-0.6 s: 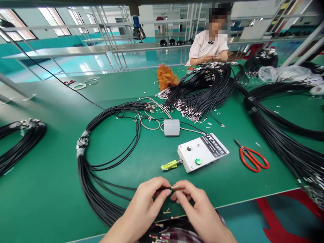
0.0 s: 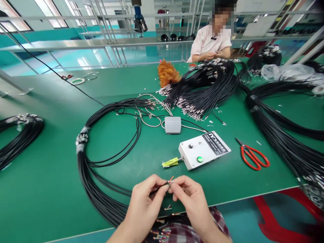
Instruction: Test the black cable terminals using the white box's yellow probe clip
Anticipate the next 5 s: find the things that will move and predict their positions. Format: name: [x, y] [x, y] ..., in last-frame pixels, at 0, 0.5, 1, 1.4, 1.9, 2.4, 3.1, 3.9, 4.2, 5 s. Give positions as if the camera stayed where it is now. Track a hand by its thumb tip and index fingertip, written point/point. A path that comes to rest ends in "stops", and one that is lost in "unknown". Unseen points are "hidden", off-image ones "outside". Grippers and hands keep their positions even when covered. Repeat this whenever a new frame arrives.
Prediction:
left hand: [168, 184]/[169, 193] [167, 184]/[167, 194] [167, 188]/[171, 195] [168, 194]/[174, 201] [166, 189]/[169, 197] [163, 187]/[164, 193] [162, 185]/[163, 194] [167, 180]/[166, 184] [164, 178]/[163, 183] [172, 181]/[171, 182]
right hand: [171, 183]/[170, 188] [172, 181]/[172, 182] [175, 184]/[174, 187] [174, 192]/[177, 198] [175, 187]/[172, 187] [166, 187]/[166, 188] [162, 181]/[162, 183] [165, 183]/[165, 188] [164, 181]/[164, 188] [166, 184]/[167, 187]

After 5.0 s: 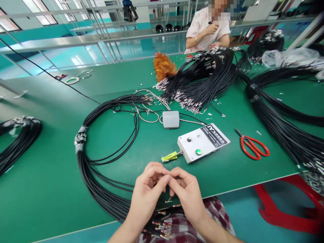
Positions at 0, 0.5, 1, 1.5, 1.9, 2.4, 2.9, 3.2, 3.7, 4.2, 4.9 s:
black cable with stripped ends: [117, 182] [117, 186] [118, 192] [116, 192] [117, 192] [119, 191] [120, 192] [109, 188] [121, 145] hidden hidden
black cable with stripped ends: hidden hidden hidden hidden hidden hidden hidden hidden [130, 186] [117, 179] [109, 176]
left hand: [171, 175]/[170, 176] [164, 171]/[162, 176] [163, 176]/[167, 184] [159, 161]/[158, 167] [160, 159]/[160, 164] [161, 159]/[160, 164] [158, 160]/[159, 166] [151, 157]/[150, 159] [122, 113]/[120, 112] [161, 188]/[166, 194] [155, 179]/[155, 187]
right hand: [164, 178]/[166, 181] [175, 173]/[171, 176] [169, 175]/[174, 181] [174, 156]/[171, 154] [173, 155]/[174, 157] [178, 156]/[177, 150] [202, 161]/[199, 161] [205, 171]/[199, 170] [200, 178]/[192, 178] [195, 181]/[189, 180] [156, 177]/[158, 177]

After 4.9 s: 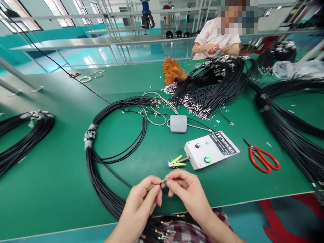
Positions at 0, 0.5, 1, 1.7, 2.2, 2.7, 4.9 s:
red-handled scissors: [260, 156] [260, 156] [260, 156] [260, 156] [260, 156] [260, 156] [181, 215]
black cable with stripped ends: [117, 175] [119, 175] [119, 176] [118, 177] [119, 174] [120, 173] [114, 180]
left hand: [164, 182]/[162, 190] [160, 183]/[162, 185] [158, 183]/[160, 183] [160, 184]/[162, 188] [164, 187]/[168, 186] [162, 181]/[165, 186] [159, 188]/[164, 194]
right hand: [165, 181]/[165, 181] [164, 181]/[165, 185] [161, 181]/[162, 183] [168, 185]/[167, 191] [169, 183]/[169, 188] [171, 186]/[170, 193] [196, 223]/[176, 238]

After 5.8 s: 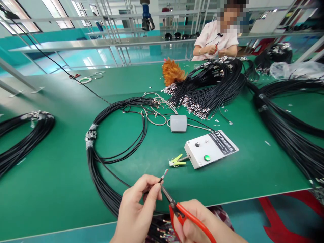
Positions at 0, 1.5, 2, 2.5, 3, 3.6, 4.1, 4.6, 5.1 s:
red-handled scissors: [182, 214] [185, 222] [193, 171] [185, 169] [171, 170] [183, 187] [174, 188] [185, 188] [181, 190]
left hand: [159, 184]/[163, 191] [159, 184]/[163, 185] [162, 184]/[165, 190] [162, 188]/[163, 193] [157, 188]/[163, 179] [161, 184]/[162, 175] [162, 190]/[165, 178] [161, 186]/[161, 177] [160, 188]/[161, 177]
right hand: [181, 240]/[184, 242] [186, 220]/outside [169, 177]/[178, 174] [163, 184]/[175, 173] [159, 174]/[161, 178] [167, 187]/[171, 189] [169, 185]/[166, 186] [172, 186]/[175, 187] [173, 191]/[184, 194]

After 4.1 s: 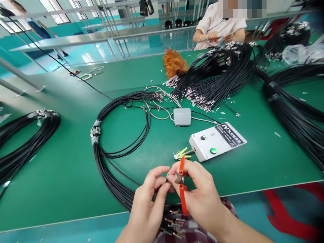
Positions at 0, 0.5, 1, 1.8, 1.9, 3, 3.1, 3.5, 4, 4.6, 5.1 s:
red-handled scissors: [181, 181] [193, 182] [189, 183] [191, 187] [191, 186] [203, 189] [203, 189] [203, 189] [204, 188] [202, 189] [245, 172]
left hand: [168, 183]/[171, 171] [167, 179]/[166, 170] [166, 181]/[166, 171] [166, 182]/[167, 172] [166, 182]/[167, 171] [169, 189]/[178, 177] [169, 189]/[178, 177] [168, 188]/[177, 176] [168, 188]/[177, 176] [169, 189]/[176, 176] [169, 180]/[170, 180]
right hand: [175, 178]/[172, 179] [179, 179]/[181, 180] [180, 184]/[190, 187] [185, 182]/[196, 191] [186, 183]/[196, 193] [198, 190]/[210, 189] [199, 191]/[209, 188] [199, 191]/[208, 188] [199, 186]/[209, 188] [193, 192]/[210, 193] [221, 170]/[233, 177]

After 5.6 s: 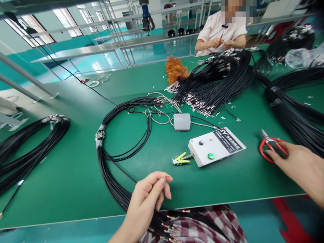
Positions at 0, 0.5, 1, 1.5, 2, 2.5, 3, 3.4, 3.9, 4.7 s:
red-handled scissors: [257, 161] [273, 147] stops
black cable with stripped ends: [125, 171] [130, 172] [126, 169] [125, 172] [129, 172] [130, 171] [130, 176] [129, 177] [126, 185] [130, 180]
left hand: [166, 178]/[173, 181] [168, 179]/[172, 167] [171, 175]/[176, 174] [177, 184]/[180, 182] [182, 187]/[181, 187] [182, 187]/[184, 187] [173, 181]/[176, 186] [173, 177]/[172, 183] [167, 170]/[168, 175] [171, 160]/[172, 164]

